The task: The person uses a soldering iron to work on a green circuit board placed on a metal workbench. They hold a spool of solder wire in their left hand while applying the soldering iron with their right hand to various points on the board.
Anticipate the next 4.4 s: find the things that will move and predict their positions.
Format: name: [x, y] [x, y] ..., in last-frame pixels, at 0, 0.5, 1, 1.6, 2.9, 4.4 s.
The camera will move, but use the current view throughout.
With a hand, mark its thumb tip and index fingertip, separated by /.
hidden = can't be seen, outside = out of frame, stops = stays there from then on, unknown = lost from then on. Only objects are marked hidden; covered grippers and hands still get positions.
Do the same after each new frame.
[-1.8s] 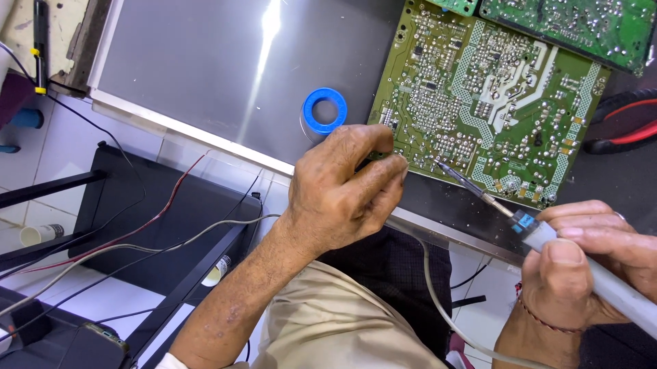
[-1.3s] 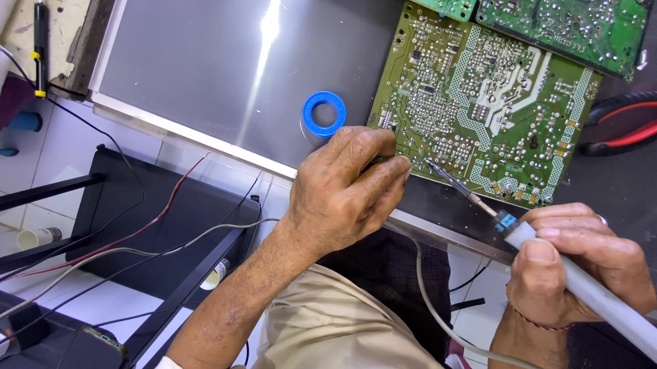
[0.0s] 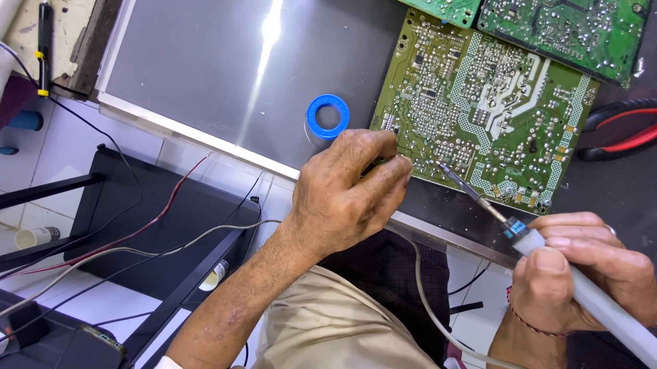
grey soldering iron: [532, 244] [528, 244] [521, 242] stops
left hand: [402, 166]/[404, 164] [414, 158]/[410, 163] [415, 157]/[412, 159] [417, 158]/[413, 161] [417, 157]/[416, 157] [412, 155]/[418, 157]
right hand: [544, 255]/[566, 243] [544, 248]/[562, 250] [532, 246]/[549, 248] [529, 248]/[548, 246] [527, 243]/[545, 245] [527, 250]/[545, 249]

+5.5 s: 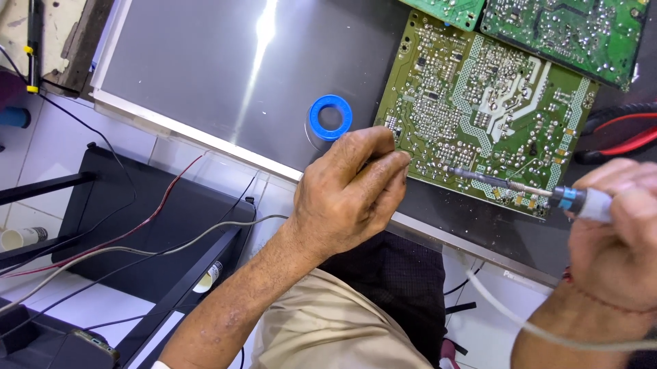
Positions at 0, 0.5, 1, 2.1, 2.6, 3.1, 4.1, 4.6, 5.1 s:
grey soldering iron: [590, 204] [628, 180] [604, 154] [545, 171] [543, 170] [546, 174] [540, 171] stops
left hand: [401, 165]/[403, 154] [402, 166]/[403, 156] [406, 157]/[403, 147] [415, 148]/[411, 145] [416, 148]/[410, 145] [416, 150]/[411, 147] [412, 147]/[408, 148] [415, 150]/[413, 145] [414, 149]/[414, 145]
right hand: [618, 201]/[618, 203] [641, 191]/[634, 186] [636, 140]/[633, 162] [568, 160]/[591, 159] [566, 161]/[590, 160] [567, 160]/[584, 163] [561, 154]/[577, 161] stops

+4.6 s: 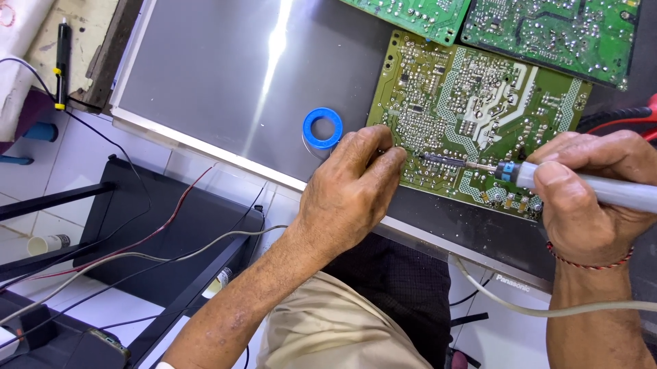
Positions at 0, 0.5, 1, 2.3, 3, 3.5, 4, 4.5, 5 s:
grey soldering iron: [530, 175] [526, 176] [554, 169] [535, 170] stops
left hand: [399, 159]/[397, 154] [398, 158]/[398, 154] [396, 150]/[394, 144] [404, 141]/[405, 146] [408, 143]/[403, 146] [406, 141]/[404, 143] [405, 139]/[404, 143] [401, 140]/[404, 147] [408, 142]/[406, 146]
right hand: [548, 163]/[565, 167] [545, 160]/[562, 167] [579, 157]/[593, 156] [558, 159]/[573, 157] stops

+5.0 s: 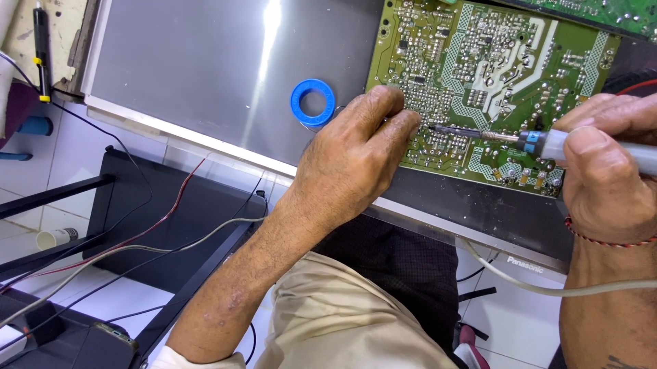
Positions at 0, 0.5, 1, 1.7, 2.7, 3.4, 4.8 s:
left hand: [410, 120]/[408, 124] [408, 127]/[405, 127] [397, 122]/[404, 127] [412, 124]/[413, 129] [419, 125]/[415, 130] [420, 128]/[416, 128] [420, 134]/[410, 140]
right hand: [581, 131]/[594, 125] [582, 132]/[599, 128] [596, 131]/[608, 126] [590, 130]/[604, 126] [586, 136]/[598, 130] [587, 133]/[599, 130] [584, 134]/[609, 134]

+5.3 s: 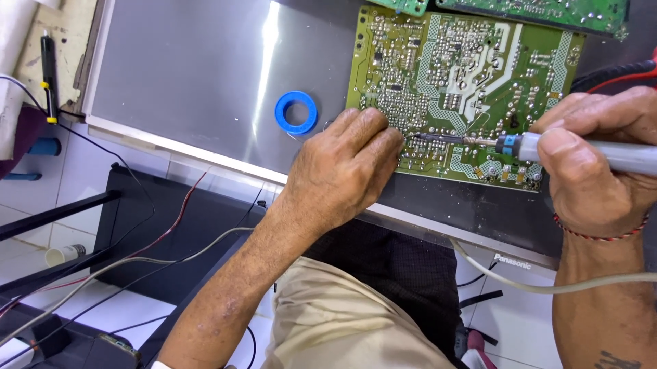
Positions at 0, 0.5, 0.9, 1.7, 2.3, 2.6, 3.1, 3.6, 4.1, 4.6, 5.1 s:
short piece of solder wire: hidden hidden hidden hidden [375, 103] [398, 124] [411, 119] [409, 122] stops
left hand: [401, 141]/[393, 144] [400, 140]/[392, 139] [390, 134]/[389, 130] [393, 130]/[389, 125] [355, 111]/[358, 98] [391, 112]/[389, 110] [401, 103]/[399, 106] [403, 106]/[397, 108] [392, 100]/[394, 112] [390, 99]/[388, 118] [391, 99]/[391, 118]
right hand: [554, 133]/[572, 130] [547, 131]/[567, 135] [546, 129]/[569, 127] [555, 128]/[569, 123] [566, 127]/[587, 121] [566, 129]/[586, 123] [564, 133]/[571, 130] [554, 135]/[564, 130] stops

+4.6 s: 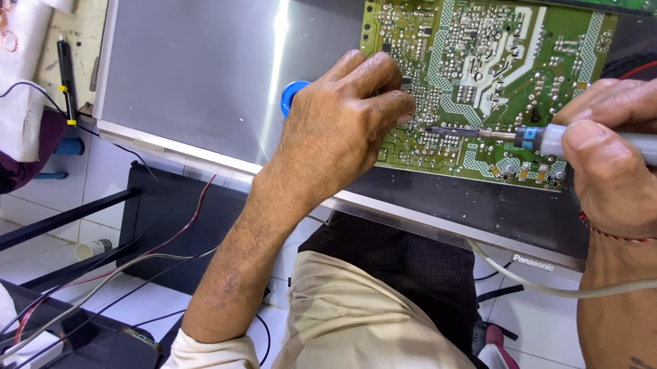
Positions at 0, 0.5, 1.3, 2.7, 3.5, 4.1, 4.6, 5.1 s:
left hand: [397, 95]/[396, 115] [398, 94]/[399, 115] [401, 97]/[401, 115] [409, 103]/[407, 110] [411, 108]/[404, 116] [416, 110]/[401, 116] stops
right hand: [578, 123]/[590, 117] [577, 123]/[592, 118] [578, 124]/[590, 116] [580, 123]/[595, 117] [579, 121]/[598, 115] [581, 119]/[597, 112] [583, 120]/[604, 113] [589, 118]/[611, 112]

